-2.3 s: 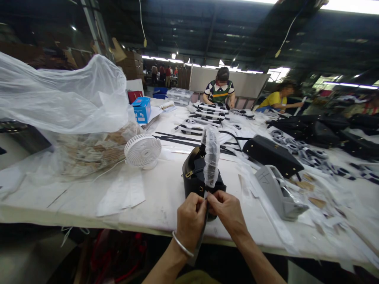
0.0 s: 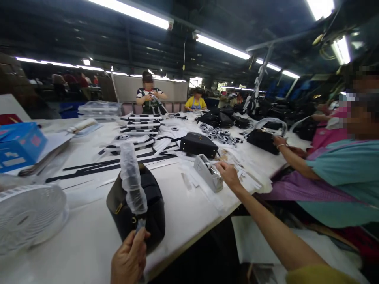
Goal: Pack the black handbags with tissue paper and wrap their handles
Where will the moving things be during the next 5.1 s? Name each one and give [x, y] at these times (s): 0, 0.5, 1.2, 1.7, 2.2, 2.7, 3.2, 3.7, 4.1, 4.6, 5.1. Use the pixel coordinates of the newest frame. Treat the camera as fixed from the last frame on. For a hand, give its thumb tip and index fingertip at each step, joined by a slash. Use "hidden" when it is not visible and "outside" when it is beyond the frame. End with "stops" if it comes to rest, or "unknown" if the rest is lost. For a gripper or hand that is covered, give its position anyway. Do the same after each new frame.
black handbag with wrapped handle: [136, 205] [137, 206] [137, 206] [131, 205] [127, 207] [132, 207] [130, 207] [127, 212] [129, 206] [131, 206] [135, 204]
small piece of clear tape: hidden [218, 173] [220, 191] [140, 232] [138, 232] [145, 232] [142, 232] [139, 236] [142, 235] hidden hidden
left hand: [147, 229]/[147, 236] [147, 229]/[146, 236] [145, 227]/[147, 239] [144, 231]/[146, 247] [140, 236]/[147, 242] [139, 236]/[149, 249] [138, 237]/[151, 248] [137, 239]/[153, 253] [135, 242]/[138, 239] [134, 240]/[136, 249] [135, 247]/[143, 243]
right hand: [213, 166]/[213, 171] [218, 171]/[219, 174] [218, 191]/[220, 195] [138, 233]/[149, 236] [138, 231]/[150, 234] [142, 239]/[150, 239] [149, 236]/[154, 240] [140, 243]/[142, 249] [140, 237]/[144, 249] [142, 242]/[147, 253] [143, 243]/[146, 252]

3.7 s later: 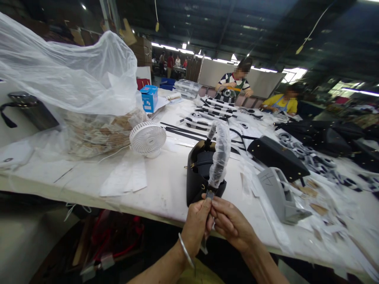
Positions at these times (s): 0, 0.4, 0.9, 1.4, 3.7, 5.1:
black handbag with wrapped handle: [205, 172] [208, 169] [207, 170] [210, 170] [212, 170] [205, 200]
left hand: [209, 197]/[214, 215] [209, 197]/[207, 197] [205, 195]/[204, 202] [206, 200]/[210, 202] [205, 203]/[201, 195] [201, 197]/[201, 190]
right hand: [213, 201]/[208, 206] [214, 197]/[208, 206] [212, 201]/[207, 211] [210, 202]/[205, 209] [211, 191]/[228, 183] [212, 201]/[210, 188]

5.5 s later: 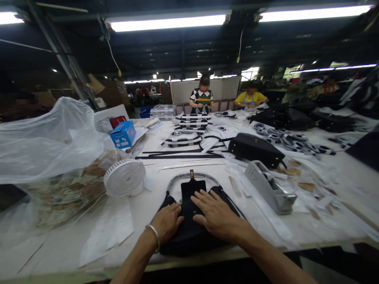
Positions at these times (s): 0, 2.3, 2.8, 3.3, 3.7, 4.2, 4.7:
black handbag with wrapped handle: [194, 219] hidden [187, 218] [197, 219] [203, 221] [205, 226] [204, 225]
white tissue paper sheet: hidden outside [295, 263] [238, 225] [198, 198] [198, 202] [200, 202]
right hand: [195, 218]/[192, 199] outside unknown

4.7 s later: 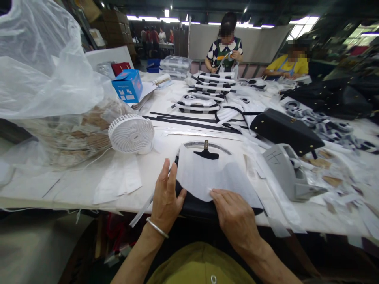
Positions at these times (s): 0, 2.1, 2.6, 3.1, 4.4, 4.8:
black handbag with wrapped handle: [207, 193] [230, 164] [222, 174] [210, 190] [208, 195] [208, 195]
white tissue paper sheet: [214, 177] hidden hidden [215, 170] [212, 183] [213, 185]

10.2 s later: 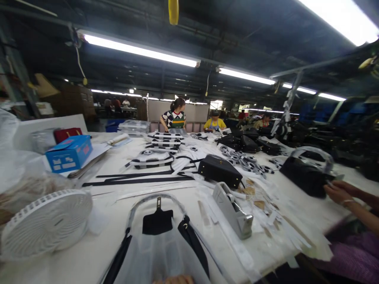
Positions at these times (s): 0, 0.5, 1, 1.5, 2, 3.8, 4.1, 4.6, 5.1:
black handbag with wrapped handle: [160, 260] [160, 260] [160, 260] [160, 260] [160, 260] [156, 279] outside [151, 278] [160, 279]
white tissue paper sheet: hidden hidden [161, 266] [160, 267] [158, 269] [167, 272] outside [158, 266] [162, 269]

